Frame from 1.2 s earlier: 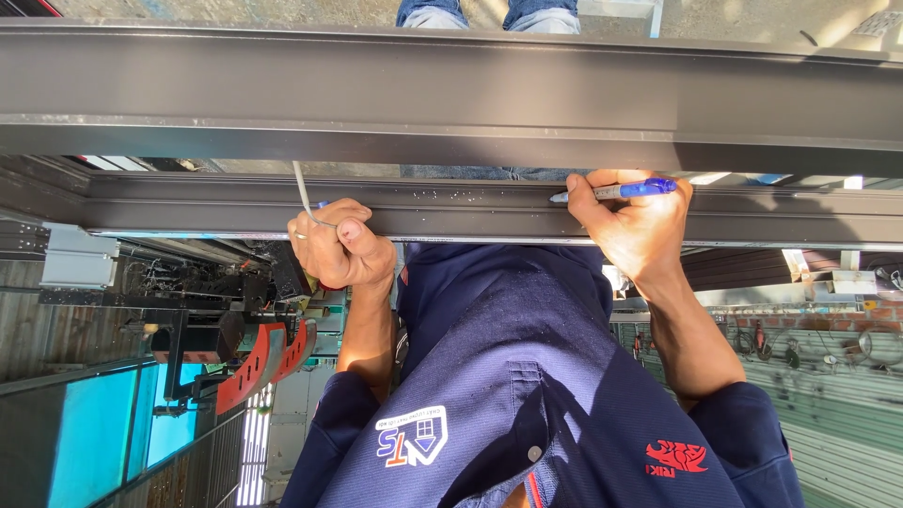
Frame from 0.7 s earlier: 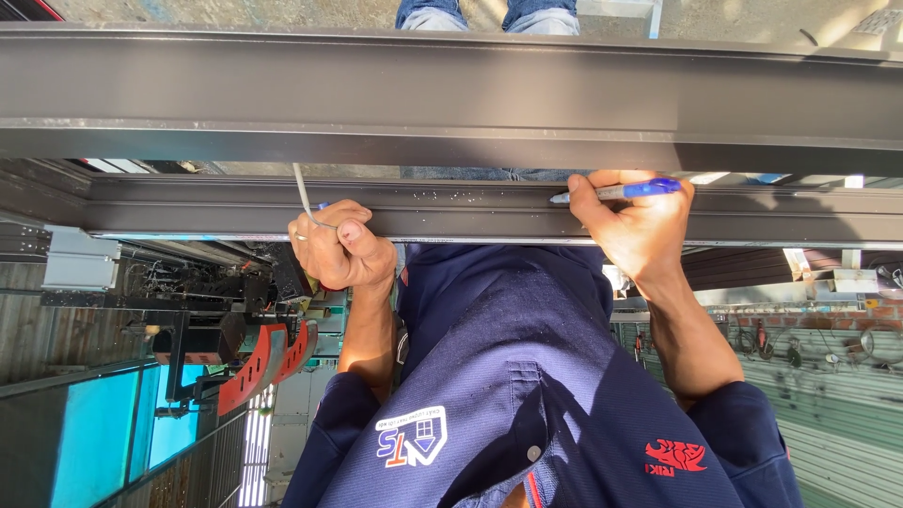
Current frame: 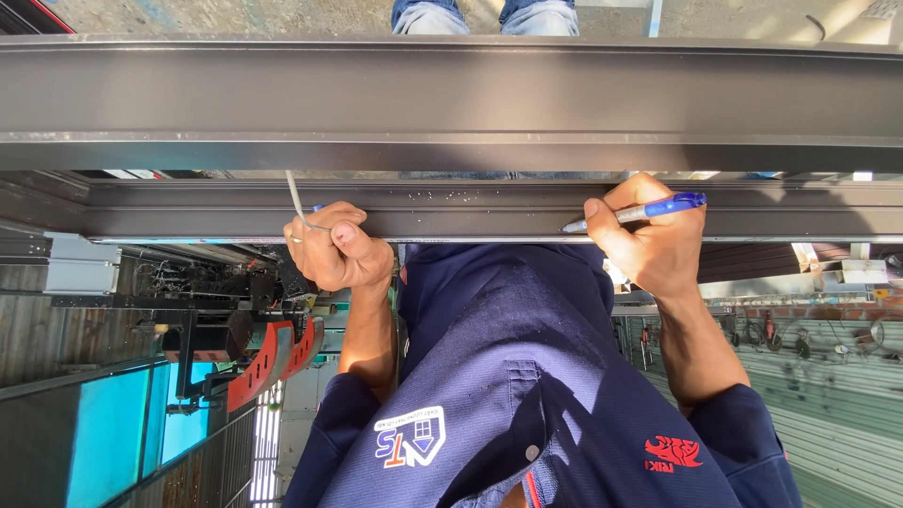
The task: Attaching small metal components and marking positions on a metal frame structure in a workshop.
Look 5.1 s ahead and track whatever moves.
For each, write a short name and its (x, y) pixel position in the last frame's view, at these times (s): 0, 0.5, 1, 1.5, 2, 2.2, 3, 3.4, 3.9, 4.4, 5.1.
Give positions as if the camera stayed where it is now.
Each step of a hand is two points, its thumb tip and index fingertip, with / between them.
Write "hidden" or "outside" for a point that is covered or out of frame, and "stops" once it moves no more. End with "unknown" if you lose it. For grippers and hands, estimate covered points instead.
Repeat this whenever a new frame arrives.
blue and silver pen: (635, 213) (634, 216) (656, 218) (633, 355) (512, 466) (499, 447) (464, 398) (441, 442) (458, 448) (476, 424) (468, 395)
bent metal wire tool: (298, 206) (299, 206) (298, 207) (298, 319) (470, 450) (503, 443) (490, 461) (467, 475) (527, 424) (536, 404) (528, 385)
left hand: (337, 230)/(360, 224) (336, 229)/(359, 223) (337, 232)/(361, 227) (349, 402)/(373, 384) (450, 481)/(424, 481) (483, 466)/(457, 466) (470, 475)/(457, 458) (453, 483)/(443, 475) (506, 432)/(485, 420) (521, 407)/(504, 393) (524, 388)/(510, 376)
right hand: (587, 204)/(602, 216) (584, 206)/(601, 218) (602, 200)/(615, 217) (629, 351)/(612, 338) (518, 476)/(493, 449) (501, 452)/(485, 434) (467, 400)/(459, 393) (435, 449)/(432, 442) (461, 453)/(468, 450) (478, 427)/(480, 422) (471, 397)/(469, 390)

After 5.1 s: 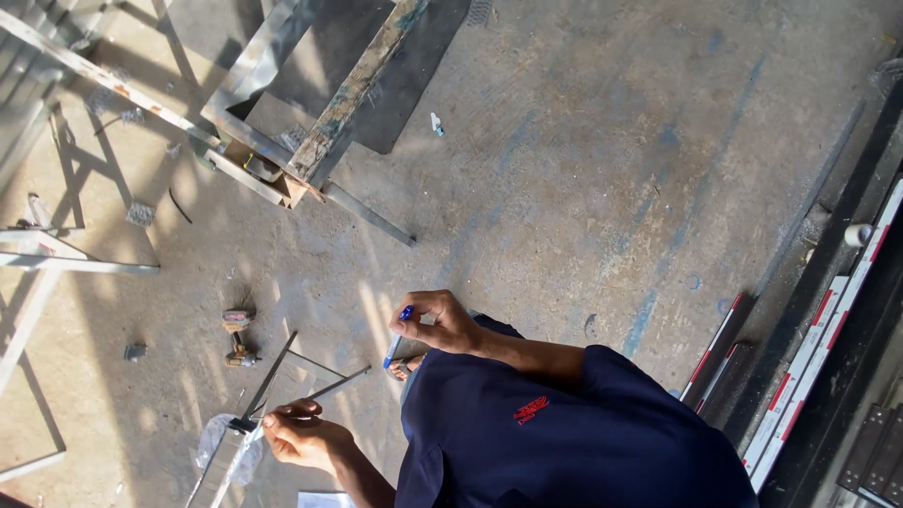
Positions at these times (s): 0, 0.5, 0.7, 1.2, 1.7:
blue and silver pen: (398, 336) (398, 334) (393, 338) (390, 303) (439, 199)
bent metal wire tool: (264, 412) (290, 401) (283, 405) (286, 400) (279, 410)
left hand: (268, 418)/(296, 416) (285, 423)/(314, 422) (279, 434)/(309, 434) stops
right hand: (394, 326)/(397, 331) (394, 325)/(397, 329) (390, 330)/(393, 332) (402, 314)/(396, 313) (442, 236)/(434, 217)

